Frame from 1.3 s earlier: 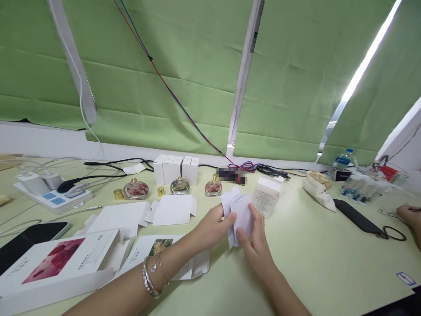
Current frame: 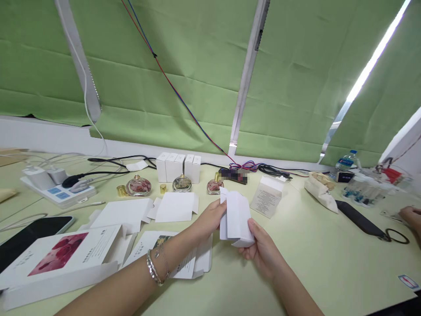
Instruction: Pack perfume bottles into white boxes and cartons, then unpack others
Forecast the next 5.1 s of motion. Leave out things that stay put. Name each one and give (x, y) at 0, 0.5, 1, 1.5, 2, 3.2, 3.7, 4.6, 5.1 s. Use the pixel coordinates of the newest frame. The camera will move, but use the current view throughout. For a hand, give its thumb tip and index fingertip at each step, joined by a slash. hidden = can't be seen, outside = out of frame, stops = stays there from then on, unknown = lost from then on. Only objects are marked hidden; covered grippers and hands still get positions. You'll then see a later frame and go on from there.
white cardboard insert: (236, 219) (236, 215) (242, 215) (244, 216) (241, 221) (245, 214) (244, 219) (231, 224) (228, 227)
left hand: (233, 200)/(236, 207) (229, 199)/(230, 196) (231, 205)/(234, 200) (237, 209)/(243, 209) (240, 215)/(240, 208) (237, 220)/(237, 207) (238, 219)/(240, 213) (215, 223)/(220, 212) (210, 235)/(213, 230)
right hand: (247, 218)/(237, 223) (243, 227)/(238, 218) (245, 230)/(242, 220) (247, 224)/(244, 219) (245, 223)/(242, 215) (249, 222)/(253, 214) (247, 224)/(245, 215) (236, 208)/(234, 203) (237, 221)/(227, 213)

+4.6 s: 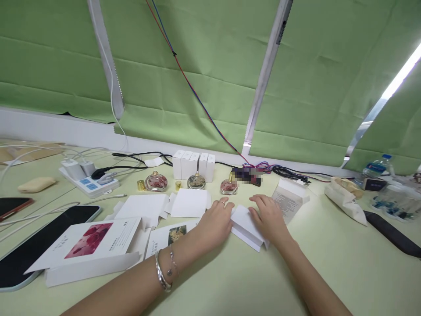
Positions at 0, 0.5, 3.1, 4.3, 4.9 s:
white cardboard insert: (247, 226) (244, 229) (237, 205) stops
small white carton with rose picture: (289, 199) (289, 199) (289, 199) (264, 261) (264, 280)
left hand: (230, 224)/(235, 213) (225, 235)/(227, 230) outside (265, 269)/(270, 251) (241, 201)/(253, 208)
right hand: (252, 210)/(249, 205) (252, 223)/(242, 214) (295, 253)/(290, 237) (273, 271)/(257, 246) (274, 249)/(269, 245)

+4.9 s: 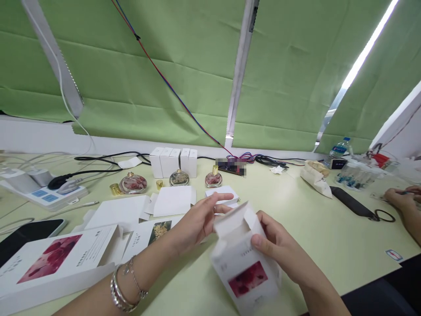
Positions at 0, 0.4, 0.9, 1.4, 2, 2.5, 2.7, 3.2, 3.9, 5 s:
small white carton with rose picture: (245, 262) (240, 269) (257, 233) (235, 231) stops
gold perfume cap: (215, 169) (215, 169) (215, 169) (215, 169) (215, 169) (217, 154) (221, 138) (236, 180) (238, 180) (226, 174)
small pink perfume bottle: (214, 179) (214, 179) (214, 179) (214, 179) (214, 179) (214, 182) (215, 181) (213, 182) (213, 182) (206, 173)
left hand: (220, 193)/(233, 198) (244, 236)/(243, 237) (232, 238)/(231, 212) (235, 256)/(231, 229) (215, 199)/(220, 187) (215, 181)/(213, 179) (216, 180)/(213, 179) (205, 161)/(202, 160) (203, 183)/(201, 180) (209, 186)/(208, 189)
right hand: (251, 233)/(248, 230) (261, 223)/(256, 225) (279, 227)/(280, 225) (253, 246)/(244, 224) (258, 192)/(251, 188) (214, 156)/(216, 159) (218, 139)/(221, 144) (236, 181)/(234, 180) (237, 184)/(235, 180) (226, 175)/(223, 172)

